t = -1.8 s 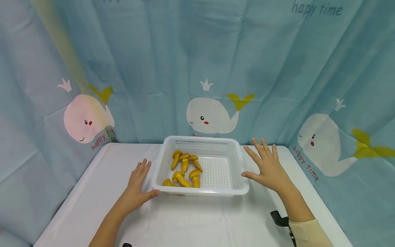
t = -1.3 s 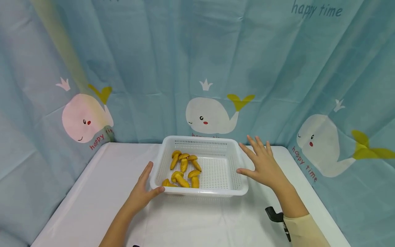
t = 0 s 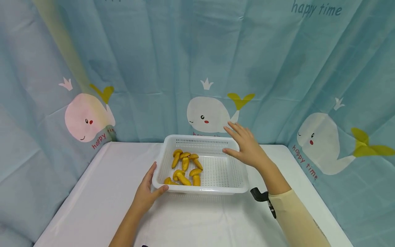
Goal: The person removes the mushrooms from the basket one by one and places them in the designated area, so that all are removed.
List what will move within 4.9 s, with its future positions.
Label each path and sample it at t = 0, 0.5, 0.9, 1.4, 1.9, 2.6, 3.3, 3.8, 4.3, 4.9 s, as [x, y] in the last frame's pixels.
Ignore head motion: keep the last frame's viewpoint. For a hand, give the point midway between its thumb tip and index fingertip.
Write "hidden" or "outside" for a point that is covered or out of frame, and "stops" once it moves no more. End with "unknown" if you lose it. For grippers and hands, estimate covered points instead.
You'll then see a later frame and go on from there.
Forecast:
right hand: [221, 140] [209, 133] [200, 134] [193, 139] [190, 145] [188, 152] [188, 158] [188, 159] [188, 158] [188, 152]

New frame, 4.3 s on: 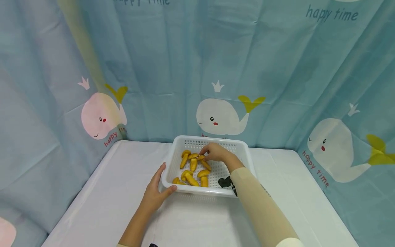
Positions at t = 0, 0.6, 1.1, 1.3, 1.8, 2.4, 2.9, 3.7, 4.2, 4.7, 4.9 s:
yellow mushroom: [204, 162] [204, 157] [208, 153] [211, 153] [220, 154] [235, 161] [248, 166] [264, 169] [268, 168] [269, 171] [269, 173]
right hand: [197, 158] [197, 153] [203, 147] [206, 147] [217, 148] [234, 154] [248, 159] [264, 162] [269, 161] [271, 165] [270, 166]

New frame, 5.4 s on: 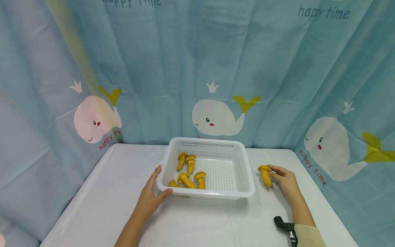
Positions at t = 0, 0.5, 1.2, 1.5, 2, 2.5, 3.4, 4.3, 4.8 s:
right hand: [266, 169] [266, 172] [268, 172] [269, 172] [269, 171] [270, 169] [267, 160] [254, 150] [245, 144]

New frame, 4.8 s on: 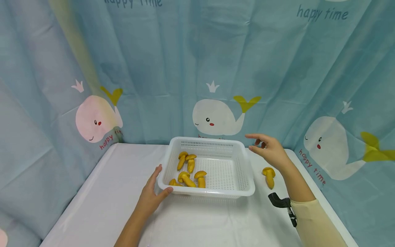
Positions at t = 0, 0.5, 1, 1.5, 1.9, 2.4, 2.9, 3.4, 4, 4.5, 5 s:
yellow mushroom: [191, 163] [191, 163] [191, 163] [191, 163] [191, 163] [191, 163] [191, 163] [191, 163] [191, 164] [192, 160] [194, 153]
right hand: [245, 143] [234, 139] [216, 140] [202, 141] [193, 145] [188, 149] [187, 156] [186, 159] [187, 160] [188, 154] [190, 147]

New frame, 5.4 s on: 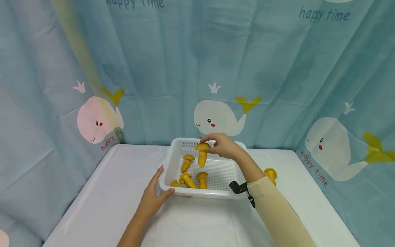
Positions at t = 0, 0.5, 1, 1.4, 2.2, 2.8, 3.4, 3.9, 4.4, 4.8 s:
yellow mushroom: [202, 154] [214, 159] [226, 169] [237, 179] [258, 176] [276, 173] [284, 176] [287, 178] stops
right hand: [199, 148] [212, 153] [226, 163] [236, 172] [257, 169] [275, 165] [282, 169] [285, 171] stops

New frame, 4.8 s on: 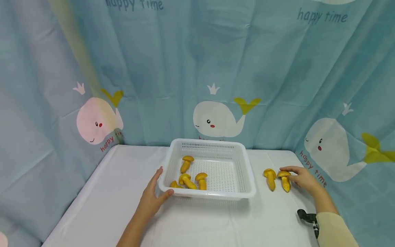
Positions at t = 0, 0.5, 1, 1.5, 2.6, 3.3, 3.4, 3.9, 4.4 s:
right hand: [282, 174] [282, 170] [278, 158] [262, 144] [223, 130] [201, 132] [199, 133] [190, 141] [184, 150]

